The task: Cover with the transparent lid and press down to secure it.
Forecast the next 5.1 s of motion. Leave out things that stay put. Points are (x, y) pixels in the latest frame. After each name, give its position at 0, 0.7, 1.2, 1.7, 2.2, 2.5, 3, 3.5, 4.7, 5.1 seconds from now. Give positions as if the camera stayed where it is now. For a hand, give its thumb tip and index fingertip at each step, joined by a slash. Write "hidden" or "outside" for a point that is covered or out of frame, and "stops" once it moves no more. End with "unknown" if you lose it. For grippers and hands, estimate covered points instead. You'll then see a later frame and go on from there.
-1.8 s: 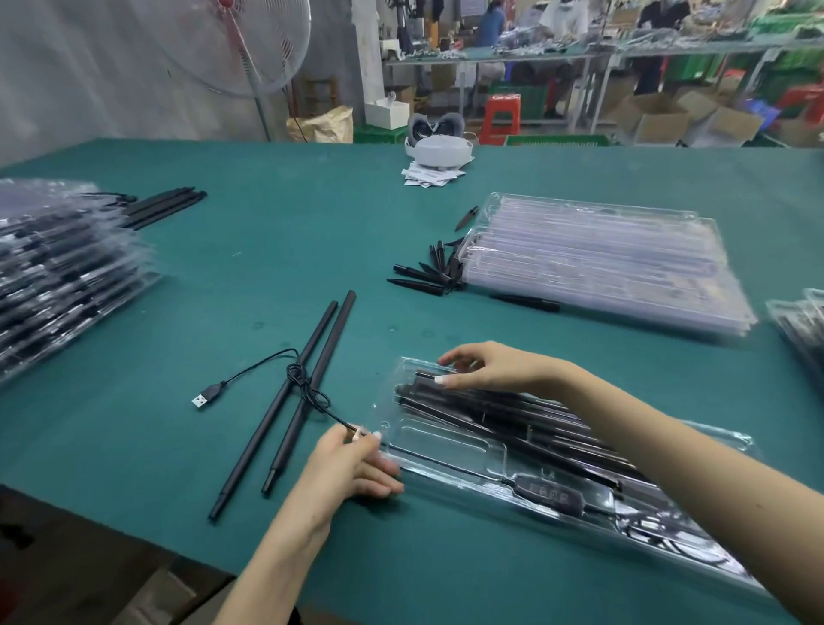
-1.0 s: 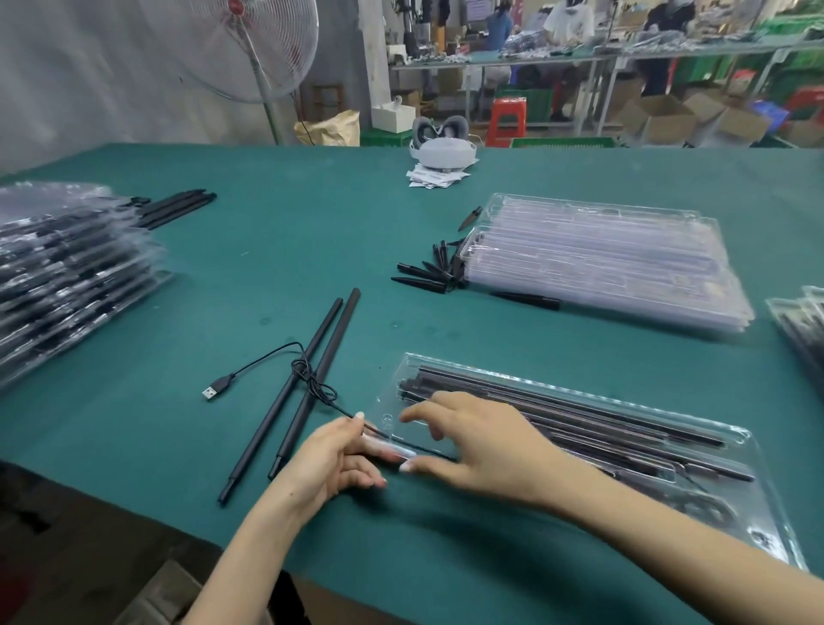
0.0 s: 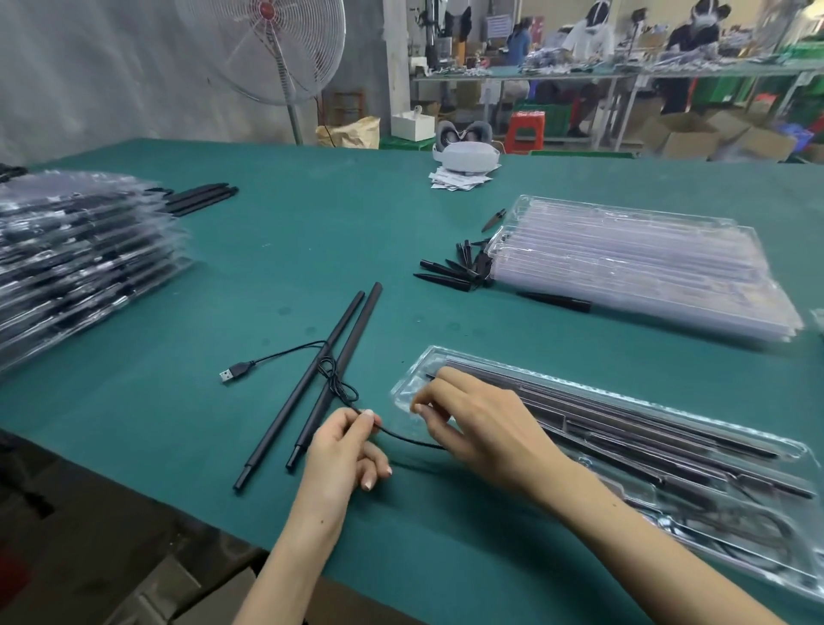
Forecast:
clear lidded plastic tray with black rods and USB cable: (605, 457) (605, 463) (612, 460) (613, 461) (597, 456) (592, 459) (576, 460) (577, 457) (608, 467) (604, 450)
left hand: (372, 413)/(375, 431) (391, 389)/(385, 415) (400, 380)/(389, 401) (415, 421)/(402, 423) (400, 432)/(392, 426) (401, 440)/(384, 437) (394, 438)/(383, 438) (424, 436)/(373, 435) (421, 392)/(413, 419) (429, 364)/(429, 398)
right hand: (419, 403)/(419, 403) (420, 435)/(426, 434) (414, 474)/(420, 457) (419, 430)/(407, 426) (404, 424)/(410, 351) (401, 442)/(396, 358) (399, 450)/(383, 367) (412, 438)/(376, 364) (456, 356)/(476, 383) (414, 353)/(436, 358)

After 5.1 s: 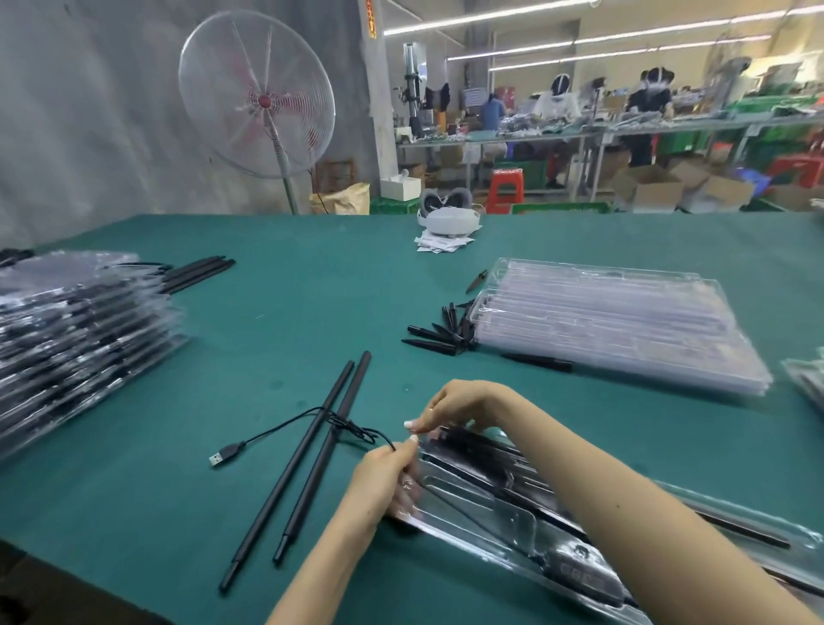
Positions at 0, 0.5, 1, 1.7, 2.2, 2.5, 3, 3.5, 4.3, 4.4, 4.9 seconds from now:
clear lidded plastic tray with black rods and USB cable: (595, 522) (603, 538) (606, 538) (603, 537) (586, 534) (584, 533) (582, 536) (568, 529) (552, 519) (539, 498) (535, 495)
left hand: (416, 439)/(417, 475) (420, 449)/(419, 481) (417, 449)/(416, 485) (421, 426)/(413, 407) (391, 456)/(401, 459) (386, 455)/(400, 455) (439, 463)/(410, 446) (541, 456)/(529, 409) (582, 469)/(575, 425) (569, 452)/(562, 411) (700, 484)/(689, 432)
right hand: (402, 427)/(424, 428) (405, 432)/(428, 439) (412, 423)/(429, 435) (412, 427)/(437, 430) (478, 448)/(500, 448) (532, 515)/(559, 471) (528, 517)/(559, 471) (570, 465)/(556, 414) (708, 469)/(698, 451) (727, 489)/(732, 473) (748, 569)/(761, 526)

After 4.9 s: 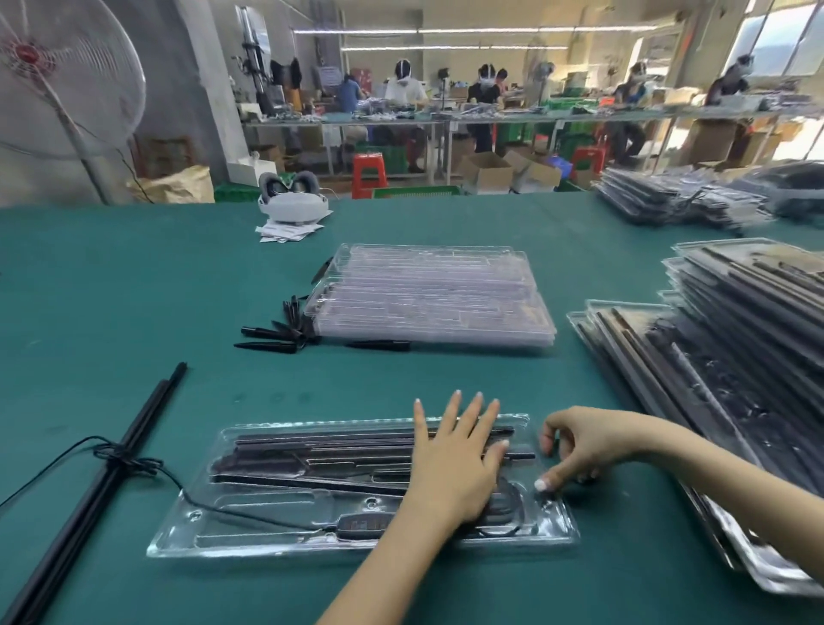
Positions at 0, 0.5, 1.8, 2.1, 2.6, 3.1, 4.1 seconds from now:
left hand: (503, 433)/(496, 389) (501, 437)/(492, 396) (558, 509)/(482, 403) (562, 506)/(485, 406) (531, 461)/(484, 386) (357, 451)/(354, 400) (268, 458)/(272, 406)
right hand: (536, 497)/(546, 456) (542, 519)/(458, 376) (540, 511)/(466, 394) (540, 516)/(463, 396) (534, 516)/(472, 385) (404, 476)/(413, 406) (448, 433)/(427, 416)

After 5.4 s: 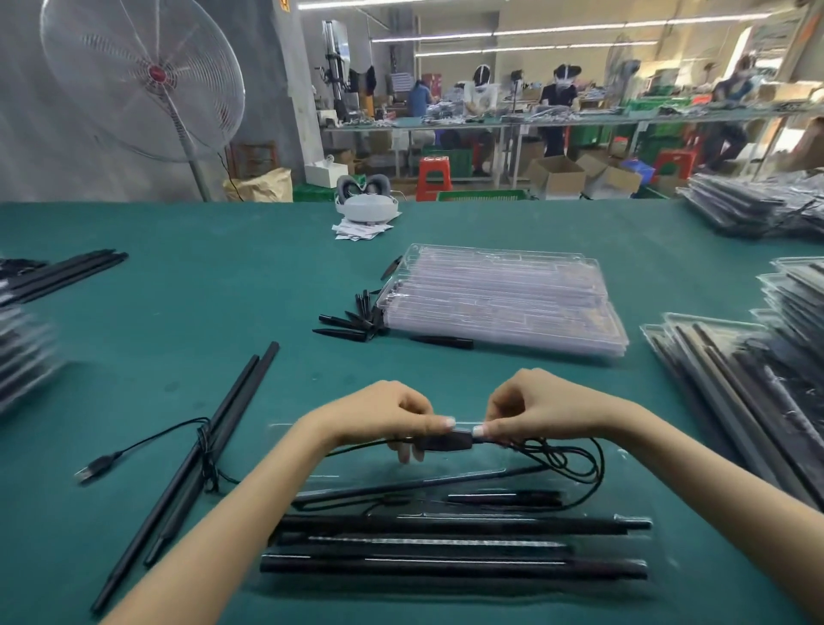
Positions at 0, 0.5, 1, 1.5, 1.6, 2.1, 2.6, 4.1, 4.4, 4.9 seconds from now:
clear lidded plastic tray with black rods and USB cable: (451, 509) (449, 509) (452, 512) (451, 513) (451, 512) (453, 501) (452, 507) (449, 501) (441, 485) (438, 477)
left hand: (454, 424)/(433, 443) (447, 432)/(437, 446) (336, 457)/(335, 455) (312, 458)/(325, 450) (304, 465)/(317, 454) (320, 451)/(312, 457) (311, 453)/(287, 448) (456, 440)/(446, 409) (461, 432)/(452, 417) (456, 425)/(446, 414)
right hand: (469, 433)/(496, 442) (443, 442)/(461, 449) (444, 448)/(461, 450) (448, 447)/(461, 453) (448, 445)/(461, 451) (452, 444)/(461, 453) (450, 445)/(461, 454) (447, 440)/(467, 448) (536, 410)/(558, 425) (580, 428)/(580, 440)

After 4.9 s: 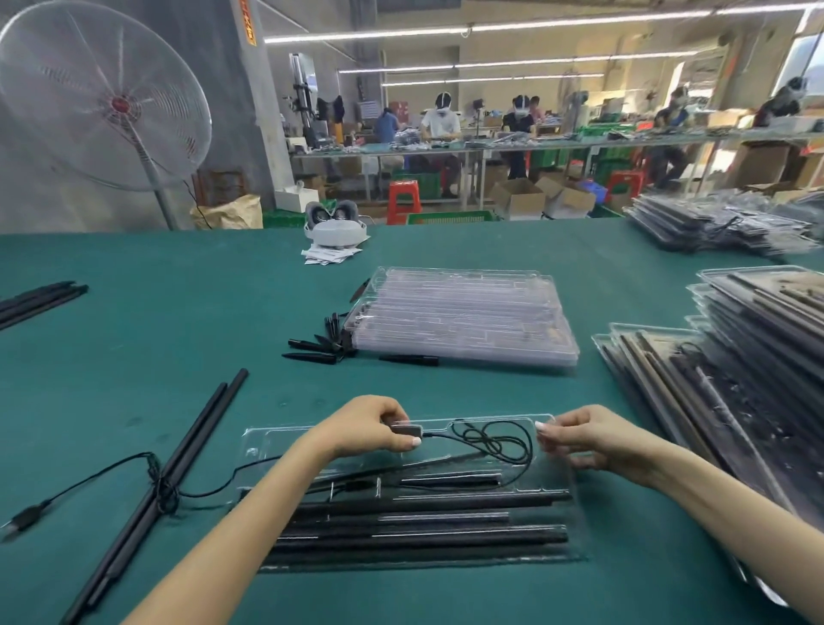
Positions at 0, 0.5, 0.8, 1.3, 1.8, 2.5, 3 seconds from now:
clear lidded plastic tray with black rods and USB cable: (406, 492) (409, 399) (420, 473) (421, 479) (419, 475) (413, 449) (696, 418)
left hand: (421, 440)/(412, 430) (415, 407)/(407, 389) (461, 540)/(430, 510) (432, 450)/(428, 403) (392, 441)/(377, 427) (420, 392)/(397, 416) (613, 374)/(598, 400)
right hand: (535, 435)/(536, 446) (558, 393)/(562, 388) (606, 457)/(562, 481) (446, 451)/(468, 401) (462, 428)/(457, 398) (538, 411)/(555, 384) (739, 418)/(727, 376)

